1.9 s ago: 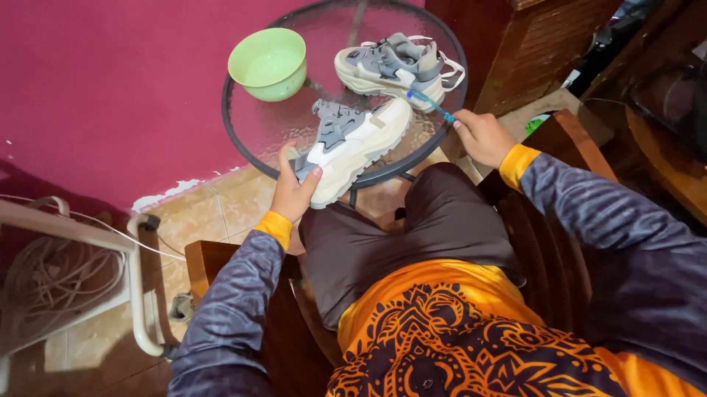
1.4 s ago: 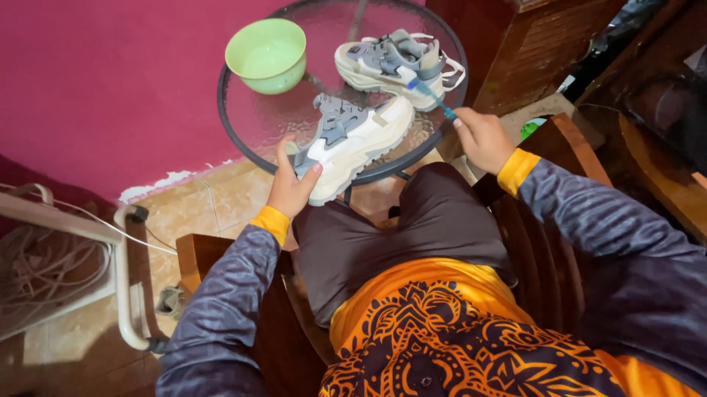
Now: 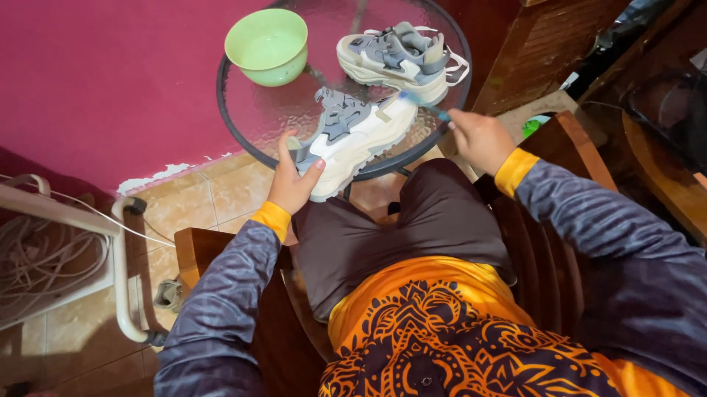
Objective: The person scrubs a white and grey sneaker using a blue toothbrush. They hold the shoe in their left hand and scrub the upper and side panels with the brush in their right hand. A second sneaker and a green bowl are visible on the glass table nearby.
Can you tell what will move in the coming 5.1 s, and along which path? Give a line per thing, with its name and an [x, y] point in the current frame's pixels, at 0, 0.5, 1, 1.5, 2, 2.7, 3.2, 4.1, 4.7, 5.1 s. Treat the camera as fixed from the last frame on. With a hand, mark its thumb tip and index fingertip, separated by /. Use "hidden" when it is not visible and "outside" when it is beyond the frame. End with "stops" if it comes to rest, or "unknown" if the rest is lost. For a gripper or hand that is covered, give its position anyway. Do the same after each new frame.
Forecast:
blue toothbrush: [429, 107] [428, 108] [423, 116] [430, 106] [433, 101] [391, 150] [390, 153] [381, 168] [413, 118] [419, 111]
left hand: [324, 160]/[295, 129] [323, 159]/[294, 128] [320, 156]/[291, 136] [330, 161]/[299, 144] [336, 162]/[301, 144] [329, 157]/[296, 146] [326, 157]/[296, 146] [331, 158]/[300, 148] [336, 159]/[304, 149] [336, 160]/[305, 149]
right hand: [453, 127]/[449, 119] [455, 129]/[452, 121] [450, 136]/[448, 129] [459, 127]/[458, 119] [459, 125]/[458, 120] [426, 159]/[420, 150] [423, 164]/[417, 156] [404, 185]/[397, 172] [441, 134]/[438, 128] [446, 129]/[445, 122]

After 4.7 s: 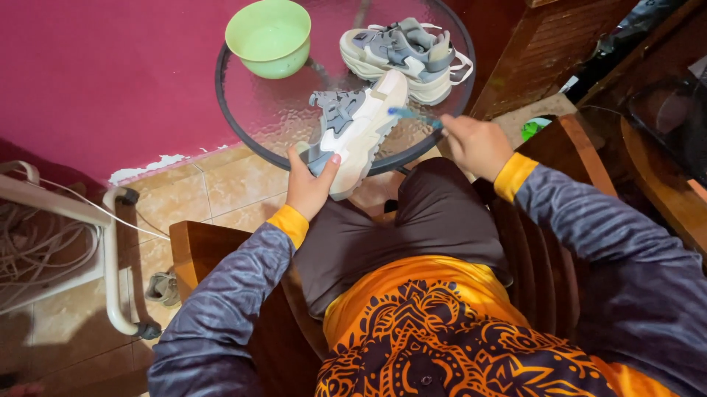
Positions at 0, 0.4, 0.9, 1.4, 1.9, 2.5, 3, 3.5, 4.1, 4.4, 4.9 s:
blue toothbrush: [418, 117] [424, 110] [433, 96] [429, 105] [431, 109] [430, 121] [428, 117] [432, 111] [446, 90] [448, 85] [439, 102]
left hand: [339, 155]/[306, 144] [339, 156]/[307, 144] [341, 159]/[306, 145] [340, 156]/[304, 140] [332, 152]/[300, 132] [323, 150]/[287, 114] [317, 148]/[286, 117] [318, 150]/[287, 118] stops
right hand: [445, 134]/[442, 127] [450, 129]/[449, 122] [458, 120]/[459, 115] [457, 127]/[453, 119] [455, 132]/[449, 121] [454, 138]/[449, 126] [449, 138]/[446, 126] [454, 132]/[450, 123] [467, 113]/[462, 103] [468, 110]/[462, 102] [460, 123]/[454, 119]

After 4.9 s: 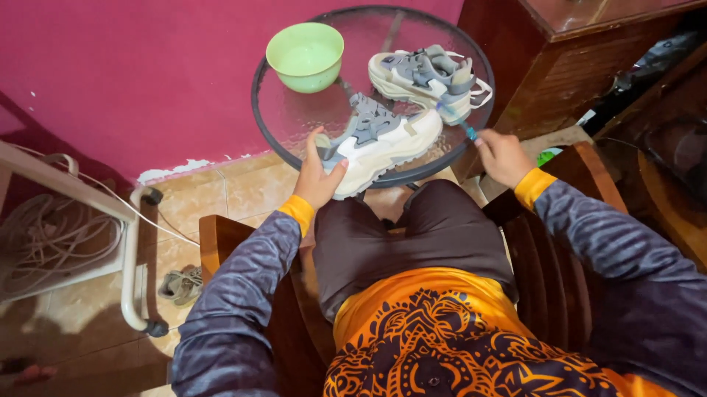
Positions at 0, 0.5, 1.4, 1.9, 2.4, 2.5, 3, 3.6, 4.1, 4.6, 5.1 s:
blue toothbrush: [460, 121] [475, 114] [439, 139] [471, 107] [454, 117] [424, 159] [435, 144] [467, 110] [439, 139] [434, 149] [437, 143]
left hand: [345, 162]/[321, 126] [345, 163]/[322, 128] [346, 160]/[320, 132] [349, 161]/[323, 134] [350, 160]/[322, 141] [351, 161]/[323, 142] [361, 162]/[325, 136] [364, 168]/[333, 144] stops
right hand: [478, 141]/[473, 138] [487, 141]/[476, 131] [463, 158]/[457, 147] [488, 130]/[481, 121] [472, 142]/[463, 134] [455, 171]/[448, 160] [463, 159]/[458, 151] [483, 134]/[477, 125] [463, 157]/[459, 145] stops

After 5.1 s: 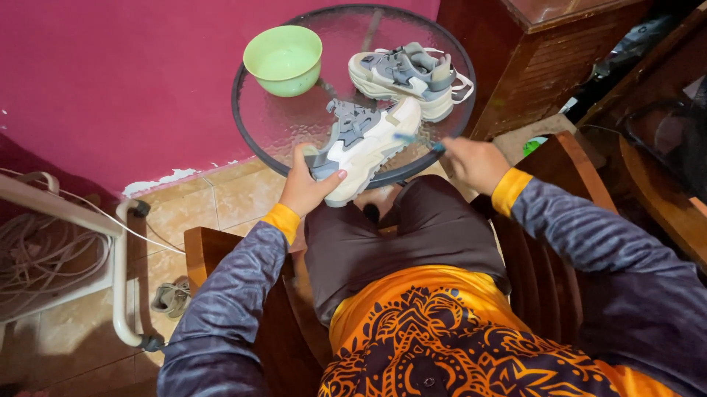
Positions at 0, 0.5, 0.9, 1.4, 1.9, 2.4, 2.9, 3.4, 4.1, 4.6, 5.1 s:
white and grey sneaker: [362, 144] [361, 143] [365, 130] [361, 117] [360, 128] [356, 127] [355, 135] [357, 136] [360, 139] stops
blue toothbrush: [421, 141] [438, 117] [449, 103] [435, 104] [433, 117] [429, 117] [427, 104] [417, 128] [430, 105] [418, 133] [428, 111]
left hand: [347, 173]/[315, 149] [345, 169]/[314, 147] [346, 157]/[315, 140] [341, 146]/[311, 130] [336, 156]/[313, 139] [332, 155]/[309, 135] [331, 159]/[303, 140] [331, 165]/[304, 144] [344, 175]/[307, 148] stops
right hand: [449, 155]/[444, 146] [461, 137]/[455, 128] [471, 127]/[463, 117] [460, 118]/[450, 108] [455, 129]/[447, 122] [452, 128]/[443, 122] [450, 123]/[439, 117] [441, 139]/[432, 131] [453, 124]/[445, 117] [444, 144]/[436, 136] [454, 130]/[447, 124]

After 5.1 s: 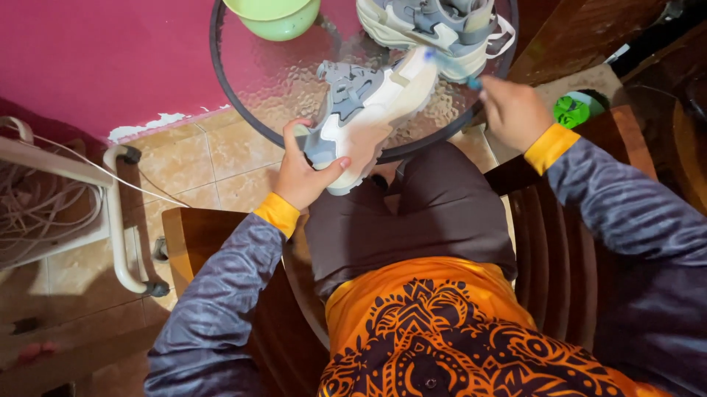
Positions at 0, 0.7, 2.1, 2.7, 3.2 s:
white and grey sneaker: [368, 114] [373, 114] [376, 117] [384, 120] [385, 124]
blue toothbrush: [455, 69] [451, 91] [446, 98] [401, 147] [401, 150]
left hand: [350, 160]/[307, 122] [352, 162]/[309, 120] [362, 162]/[317, 128] [373, 171]/[322, 132] [375, 172]/[324, 135]
right hand: [484, 97]/[477, 88] [481, 113]/[476, 99] [470, 127]/[457, 111] [437, 162]/[427, 148] [428, 168]/[417, 152]

